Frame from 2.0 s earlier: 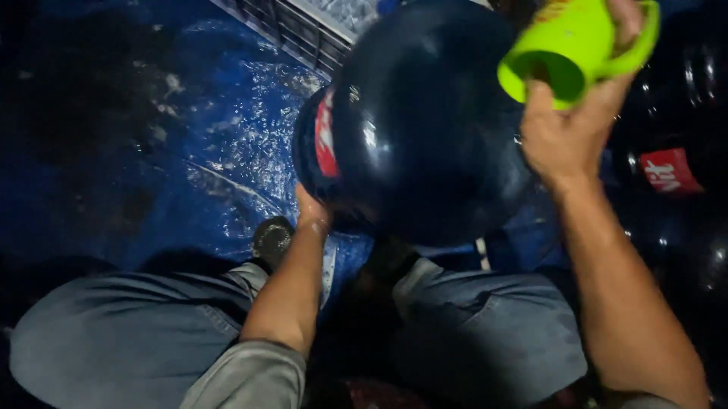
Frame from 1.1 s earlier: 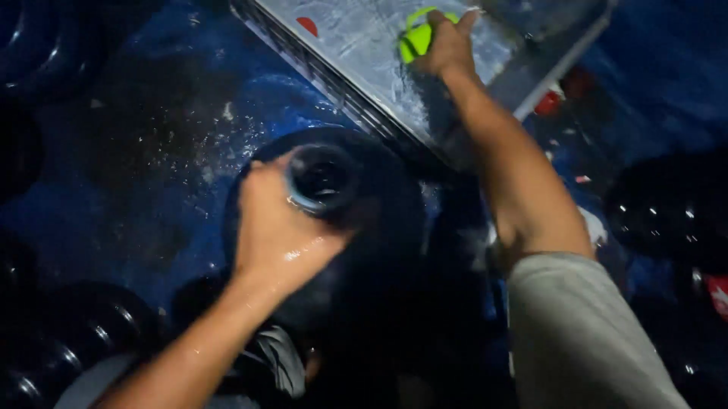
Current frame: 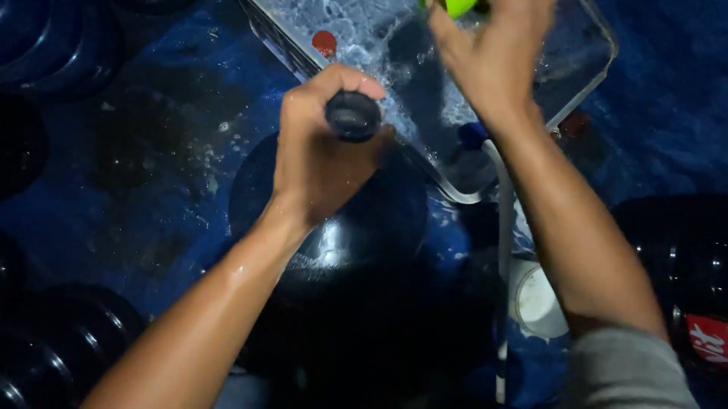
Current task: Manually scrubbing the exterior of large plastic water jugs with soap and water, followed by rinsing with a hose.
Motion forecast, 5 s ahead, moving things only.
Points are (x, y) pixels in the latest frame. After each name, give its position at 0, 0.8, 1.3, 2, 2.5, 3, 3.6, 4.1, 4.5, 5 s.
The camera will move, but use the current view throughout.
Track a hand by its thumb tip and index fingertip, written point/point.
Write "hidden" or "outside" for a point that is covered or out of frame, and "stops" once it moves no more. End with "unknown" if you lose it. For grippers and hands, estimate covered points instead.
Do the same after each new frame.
large blue water jug with red label: (330, 210) (337, 214) (389, 373) outside outside outside outside (411, 340) (399, 340) (385, 341)
lime green plastic cup: (455, 6) (435, 39) (502, 131) (407, 237) stops
long white brush with blue head: (503, 244) (503, 244) (503, 244) (512, 224) (646, 230) (628, 233) (614, 355) outside (568, 392) outside
left hand: (386, 135)/(378, 101) (423, 164)/(408, 132) (427, 255)/(424, 245) (439, 374)/(443, 388) outside (423, 342)/(431, 327) (365, 338)/(370, 284) (585, 393)/(587, 316) (449, 387)/(492, 350) (474, 406)/(507, 355)
right hand: (431, 3)/outside (455, 87)/(455, 5) (488, 48)/(498, 55) (505, 251)/(515, 247) (531, 156)/(529, 160) (711, 335)/(716, 290) outside outside outside outside/(608, 387)

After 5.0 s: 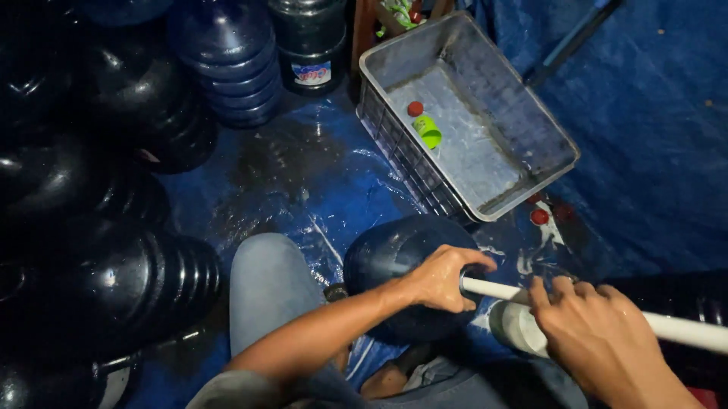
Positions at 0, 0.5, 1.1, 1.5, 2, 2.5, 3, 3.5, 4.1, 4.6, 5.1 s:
large blue water jug with red label: (409, 276) (414, 263) (413, 267) (409, 272) (404, 266) (403, 270) (406, 272) (410, 273) (399, 255) (403, 260) (398, 264)
long white brush with blue head: (529, 298) (532, 310) (532, 309) (524, 315) (519, 305) (528, 302) (514, 302) (524, 320) (523, 288) (517, 297) (524, 295)
left hand: (468, 306)/(491, 269) (480, 296)/(491, 275) (480, 299)/(489, 281) (480, 314)/(490, 293) (482, 303)/(488, 276) (477, 293)/(487, 278) (483, 308)/(493, 284) (479, 326)/(495, 308) (489, 299)/(496, 268) (484, 292)/(493, 272) (479, 294)/(491, 265)
right hand: (565, 313)/(551, 283) (552, 316)/(544, 282) (548, 309)/(546, 293) (552, 343)/(556, 314) (542, 324)/(541, 294) (560, 322)/(554, 286) (534, 321)/(533, 299) (556, 366)/(559, 338) (550, 307)/(557, 289) (546, 309)/(551, 306) (559, 320)/(558, 283)

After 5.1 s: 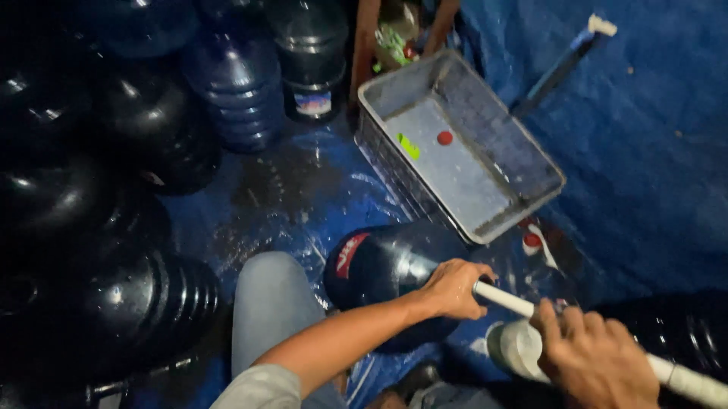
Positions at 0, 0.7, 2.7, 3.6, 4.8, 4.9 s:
large blue water jug with red label: (400, 282) (405, 290) (401, 251) (368, 247) (391, 278) (394, 281)
long white brush with blue head: (521, 307) (519, 311) (597, 358) (654, 344) (509, 281) (507, 282)
left hand: (479, 308)/(490, 280) (477, 322)/(498, 306) (437, 252)/(446, 236) (426, 245)/(428, 225) (408, 276)/(412, 261) (413, 281)/(416, 265)
right hand: (556, 332)/(553, 295) (551, 327)/(543, 297) outside (583, 335)/(593, 341) (504, 261)/(514, 266) (498, 261)/(511, 262)

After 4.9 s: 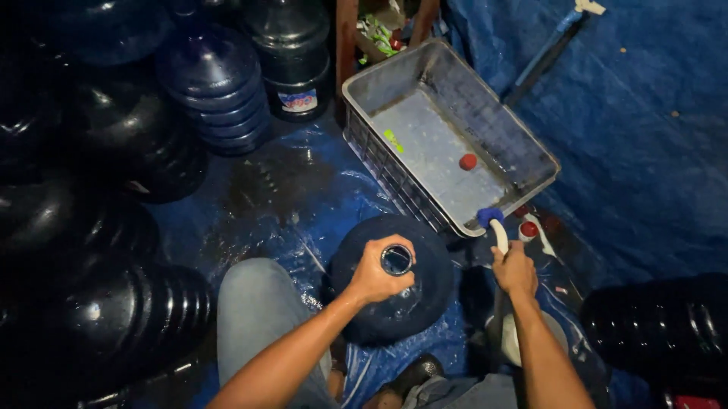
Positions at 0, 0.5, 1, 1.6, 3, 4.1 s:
large blue water jug with red label: (390, 278) (399, 289) (403, 296) (403, 282) (403, 300) (397, 308)
long white brush with blue head: (504, 276) (505, 284) (481, 288) stops
left hand: (409, 277)/(412, 260) (424, 294)/(429, 276) (439, 299)/(435, 279) (433, 277)/(433, 259) (434, 295)/(432, 282) (437, 299)/(436, 285)
right hand: (496, 248)/(508, 248) (492, 243)/(500, 242) (488, 258)/(498, 249) (506, 244)/(513, 239) (531, 250)/(534, 241) (544, 246)/(553, 238)

